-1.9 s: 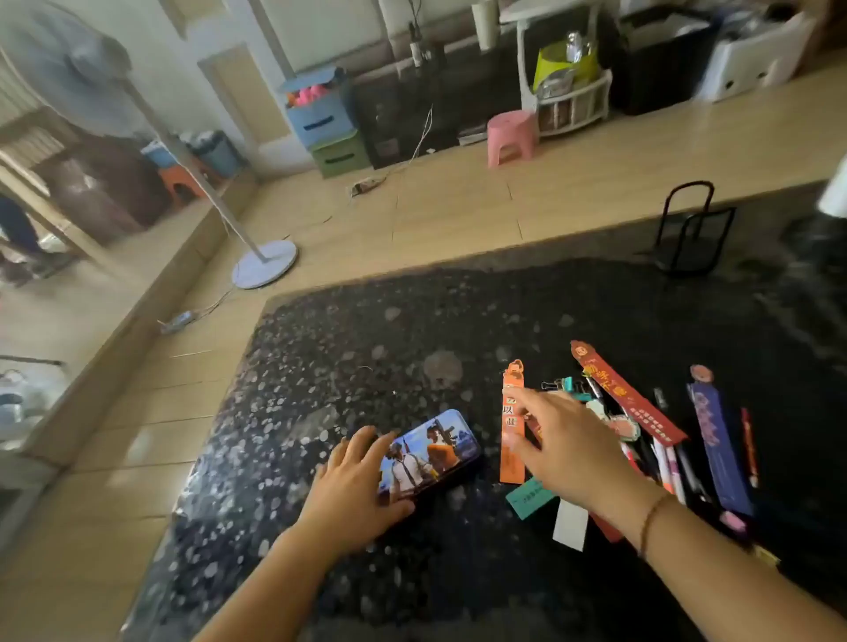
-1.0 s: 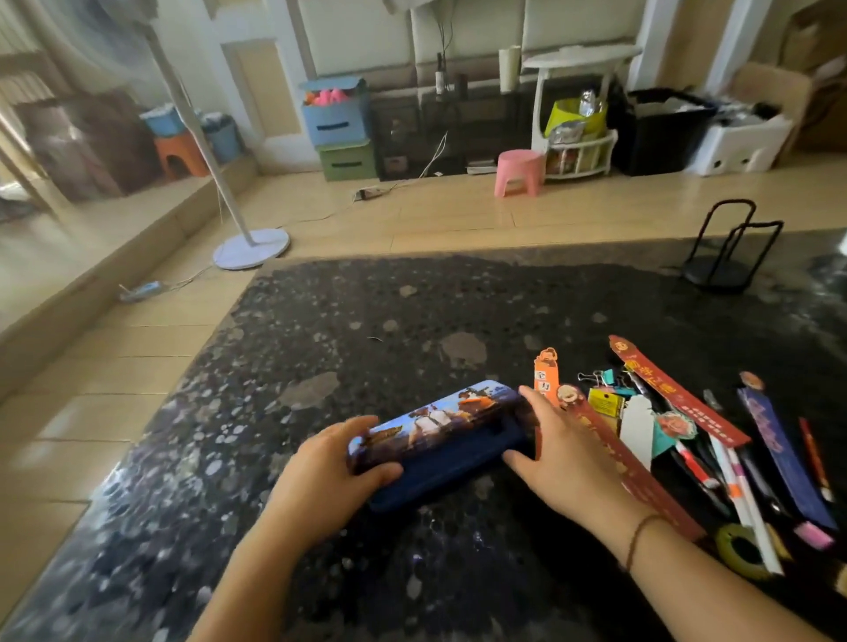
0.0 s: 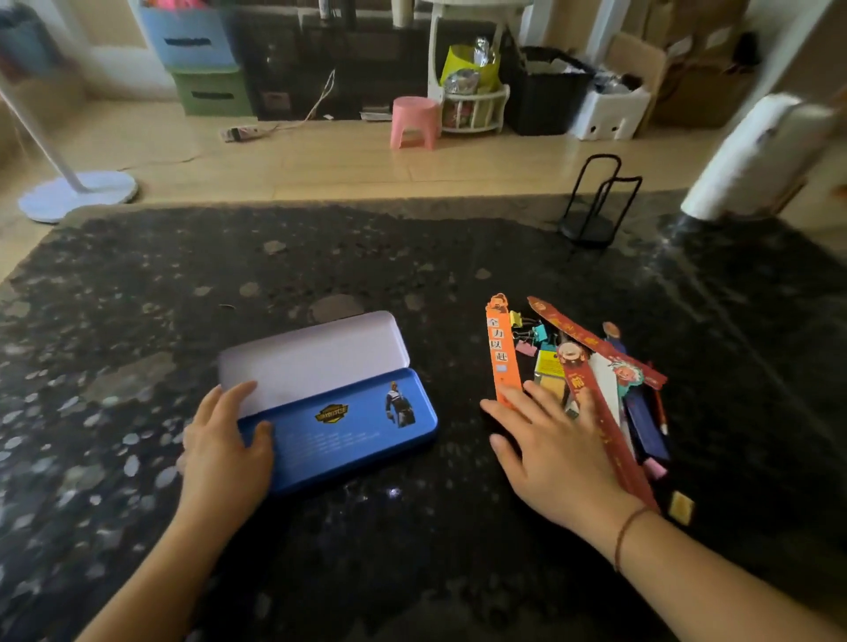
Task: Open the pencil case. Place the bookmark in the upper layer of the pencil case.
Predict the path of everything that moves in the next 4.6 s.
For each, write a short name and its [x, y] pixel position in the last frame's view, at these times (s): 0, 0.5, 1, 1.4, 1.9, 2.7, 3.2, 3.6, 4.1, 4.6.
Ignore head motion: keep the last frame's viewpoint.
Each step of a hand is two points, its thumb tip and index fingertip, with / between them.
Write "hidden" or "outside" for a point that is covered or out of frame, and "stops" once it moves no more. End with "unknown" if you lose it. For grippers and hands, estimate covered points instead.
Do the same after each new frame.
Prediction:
blue tin pencil case: [331, 400] [451, 407] [474, 416] stops
blue inner tray: [344, 428] [465, 434] [482, 442] [478, 442] [494, 510] [499, 544] stops
dark red bookmark with round top: [606, 426] [606, 426] [606, 426] [606, 426] [606, 426] [717, 428] [643, 455] [666, 429] [591, 450] [554, 417]
pale pink bookmark with white back: [607, 393] [607, 393] [607, 393] [607, 393] [607, 393] [743, 471] [612, 484] [640, 469] [658, 420] [537, 431]
left hand: [268, 425]/[252, 384] [390, 415]/[387, 391] [391, 413]/[388, 431] [386, 397]/[376, 421] [375, 468]/[383, 473] [420, 458]/[417, 455] [633, 465]/[630, 449] [646, 454]/[643, 391] [592, 420]/[609, 420] [539, 403]/[592, 425]
right hand: [491, 428]/[481, 390] [615, 444]/[591, 412] [567, 423]/[582, 438] [571, 422]/[571, 417] [598, 492]/[601, 463] [721, 439]/[734, 427] [646, 447]/[639, 443] [690, 417]/[683, 419] [673, 422]/[683, 406] [548, 466]/[535, 454]

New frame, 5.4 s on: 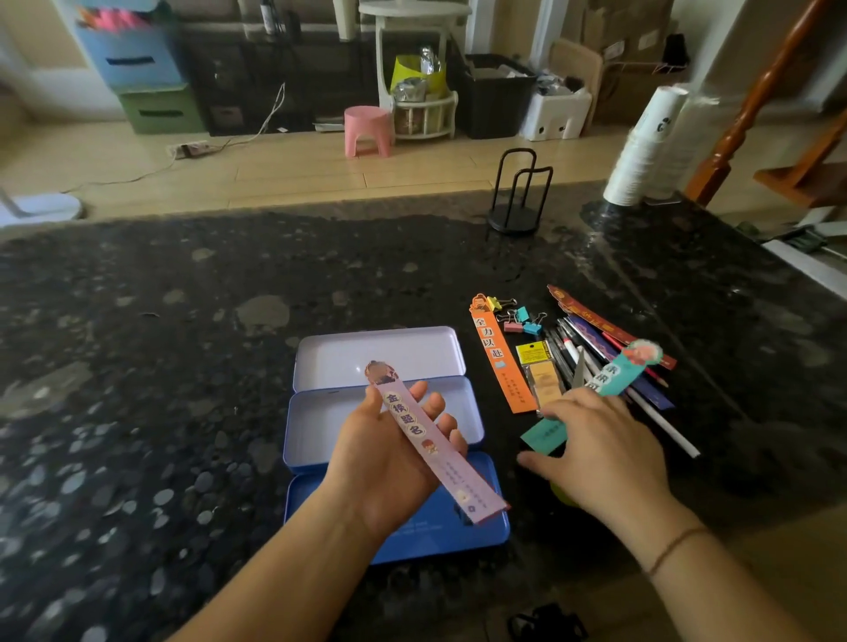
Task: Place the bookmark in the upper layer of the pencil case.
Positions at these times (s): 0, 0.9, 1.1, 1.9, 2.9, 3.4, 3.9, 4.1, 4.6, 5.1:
dark red bookmark with round top: hidden [411, 545] [449, 553] [477, 535] [470, 557] [488, 551] [463, 550] [454, 552] [454, 561] hidden
pale pink bookmark with white back: [434, 443] [409, 537] [447, 542] [472, 521] [465, 540] [482, 536] [458, 535] [447, 537] [446, 542] hidden
green bookmark: [592, 396] [420, 428] [435, 440] [439, 432] [444, 450] [458, 450] [442, 469] [432, 474] [436, 479] hidden
orange bookmark: [502, 355] [499, 353] [498, 352] [435, 401] [451, 421] [459, 416] [438, 429] [439, 428] [439, 430] hidden
red bookmark with yellow lettering: [611, 328] [611, 328] [611, 328] [611, 328] [618, 333] [491, 377] [454, 410] [454, 416] [461, 420] hidden
dark blue bookmark: [617, 360] [617, 360] [617, 360] [617, 360] [617, 360] [617, 360] [617, 360] [621, 356] [603, 307] [406, 401]
left hand: [382, 379]/[439, 382] [423, 408]/[435, 361] [425, 420]/[437, 375] [443, 408]/[451, 378] [448, 424]/[456, 384] [457, 418]/[465, 379] [447, 415]/[455, 389] [444, 416]/[451, 379] [449, 414]/[464, 384] [376, 349]/[439, 360]
right hand: [511, 447]/[532, 399] [497, 396]/[525, 382] [499, 389]/[528, 372] [463, 448]/[484, 466] [647, 370]/[671, 366] [520, 462]/[533, 441] [605, 385]/[611, 390] [685, 422]/[676, 389] [678, 347]/[677, 334] [419, 500]/[439, 483]

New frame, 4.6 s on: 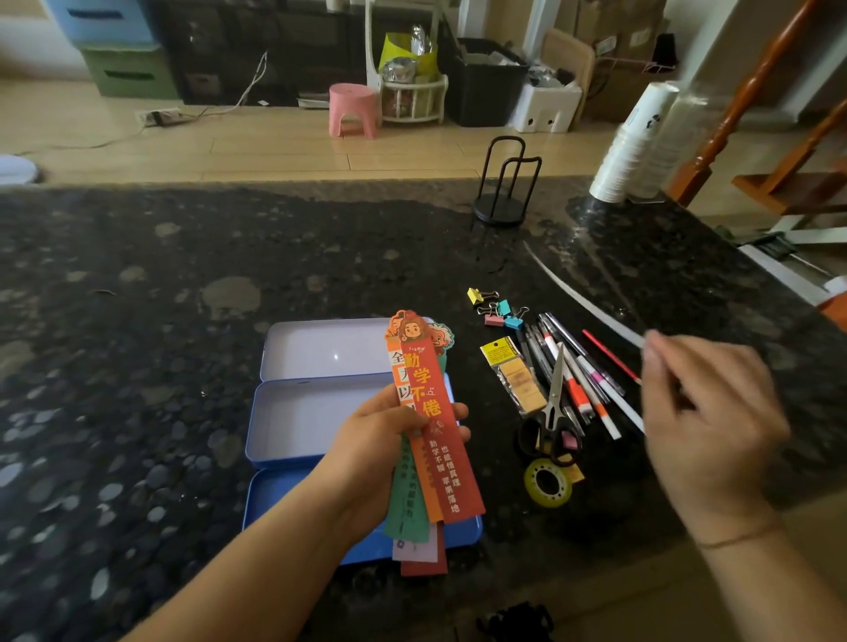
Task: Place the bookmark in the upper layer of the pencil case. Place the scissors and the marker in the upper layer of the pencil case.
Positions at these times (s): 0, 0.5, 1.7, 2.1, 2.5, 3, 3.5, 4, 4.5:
dark blue bookmark: [589, 304] [374, 397] [358, 421] [347, 424] [311, 395] [306, 404] [315, 400] [321, 393] [357, 394]
left hand: [425, 410]/[442, 378] [350, 339]/[417, 353] [395, 321]/[450, 359] [380, 334]/[411, 394] [271, 358]/[274, 341] [286, 404]/[283, 368] [291, 409]/[287, 368] [292, 410]/[287, 368] [330, 413]/[326, 350]
right hand: [662, 348]/[662, 335] [388, 503]/[411, 484] [360, 433]/[358, 418] [360, 439]/[354, 414] [381, 423]/[387, 402] [373, 422]/[375, 402] [411, 421]/[417, 392] [417, 401]/[425, 379] [538, 395]/[566, 386]

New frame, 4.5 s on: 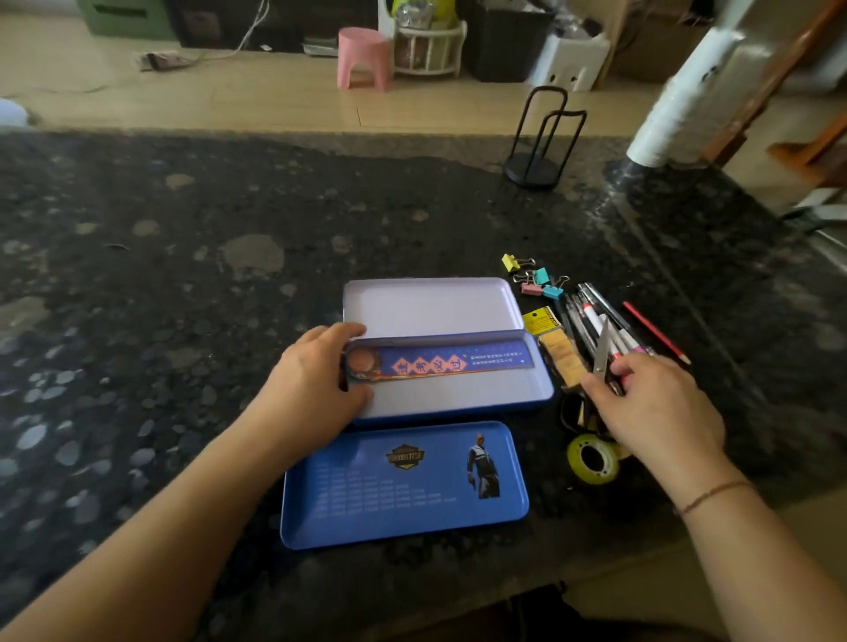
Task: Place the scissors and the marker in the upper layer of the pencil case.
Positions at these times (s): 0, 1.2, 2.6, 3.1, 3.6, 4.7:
black-handled scissors: [598, 373] [419, 376] [408, 392] [403, 397] stops
white marker with red cap: [603, 334] [603, 334] [603, 345] [589, 311] [413, 359] [416, 358]
left hand: [367, 381]/[362, 315] [359, 361]/[366, 327] [397, 438]/[392, 334] [400, 442]/[395, 358] [391, 422]/[393, 367] [399, 435]/[394, 350]
right hand: [584, 369]/[611, 360] [451, 341]/[437, 355] [623, 359]/[627, 357] [607, 337]/[612, 334] [446, 353]/[454, 351] [669, 385]/[661, 379]

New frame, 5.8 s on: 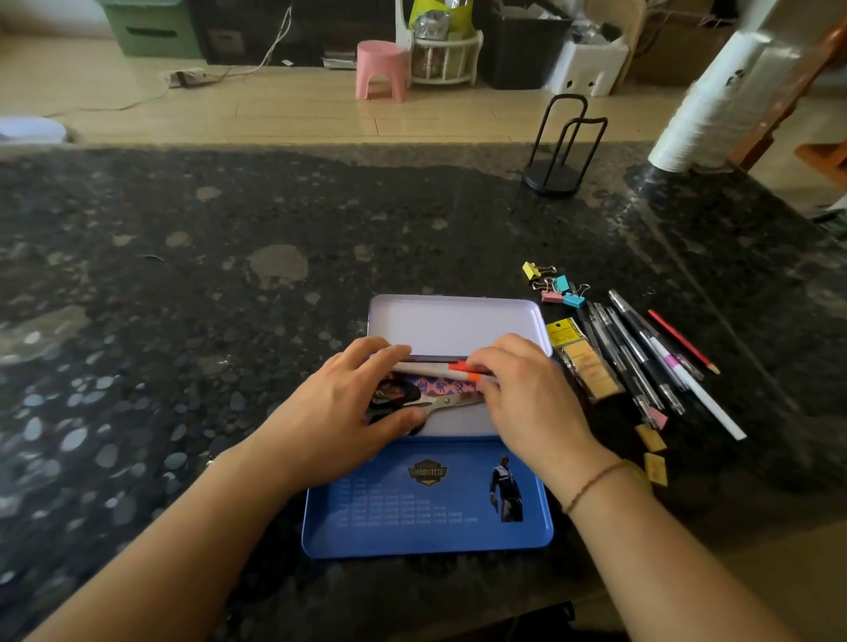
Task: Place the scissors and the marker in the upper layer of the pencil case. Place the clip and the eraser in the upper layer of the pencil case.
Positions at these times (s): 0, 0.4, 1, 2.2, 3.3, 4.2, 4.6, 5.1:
white marker with purple band: [699, 390] [699, 390] [697, 383] [466, 386] [451, 388] stops
blue binder clip: [573, 299] [573, 299] [573, 299] [573, 299] [573, 299] [590, 286] [524, 368] [509, 368]
left hand: [423, 411]/[413, 344] [424, 415]/[416, 371] [434, 422]/[421, 373] [421, 452]/[429, 363] [400, 454]/[409, 343] [396, 469]/[395, 342] [440, 454]/[448, 366] [433, 453]/[441, 369]
right hand: [478, 377]/[463, 363] [479, 371]/[480, 371] [703, 409]/[710, 411] [510, 380]/[517, 384] [641, 402]/[651, 402] [584, 288]/[577, 277] [525, 368]/[501, 340] [513, 357]/[504, 356]

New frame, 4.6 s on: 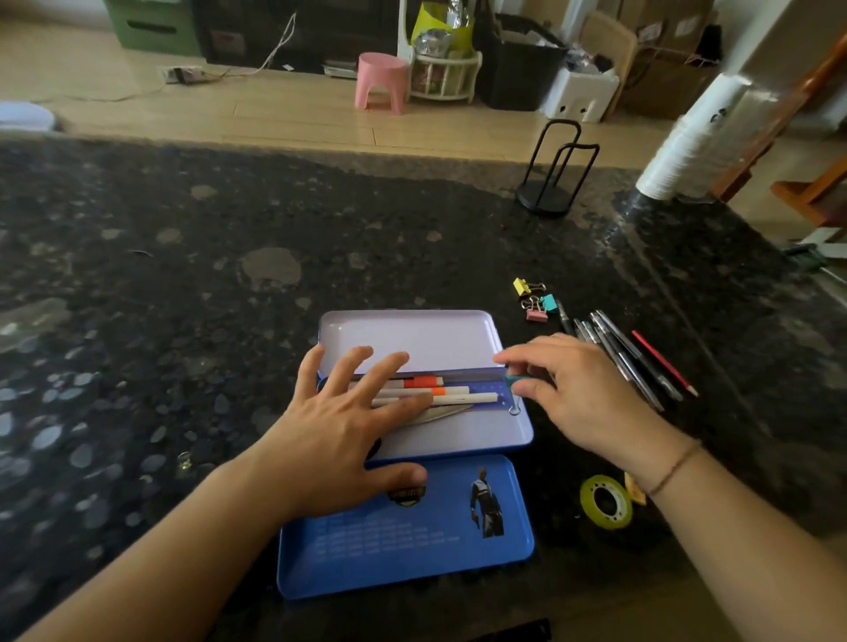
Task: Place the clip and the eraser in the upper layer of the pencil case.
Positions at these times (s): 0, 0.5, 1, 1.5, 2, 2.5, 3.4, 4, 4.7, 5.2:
blue binder clip: [512, 383] [497, 382] [492, 386] [496, 382] [496, 382] [496, 382] [496, 382] [496, 382] [496, 382] hidden
pink binder clip: [536, 315] [536, 315] [536, 315] [531, 314] [507, 427] [505, 421] [509, 419] [509, 419] hidden hidden
tan eraser in yellow wrapper: [567, 371] [567, 371] [567, 371] [567, 371] [567, 371] [567, 371] [567, 371] [564, 375] [460, 422] [413, 433]
left hand: [427, 465]/[438, 378] [420, 464]/[431, 380] [417, 465]/[431, 381] [417, 468]/[426, 365] [417, 459]/[418, 352] [417, 459]/[419, 353] [417, 457]/[415, 347] [424, 456]/[411, 345] [412, 402]/[437, 374] [394, 425]/[411, 408]
right hand: [513, 382]/[491, 353] [501, 371]/[493, 369] [493, 381]/[499, 372] [532, 310]/[534, 314] [511, 443]/[509, 437] [495, 415]/[495, 412] [536, 307]/[529, 305] [549, 400]/[569, 380] [499, 398]/[478, 399] [426, 409]/[422, 406]

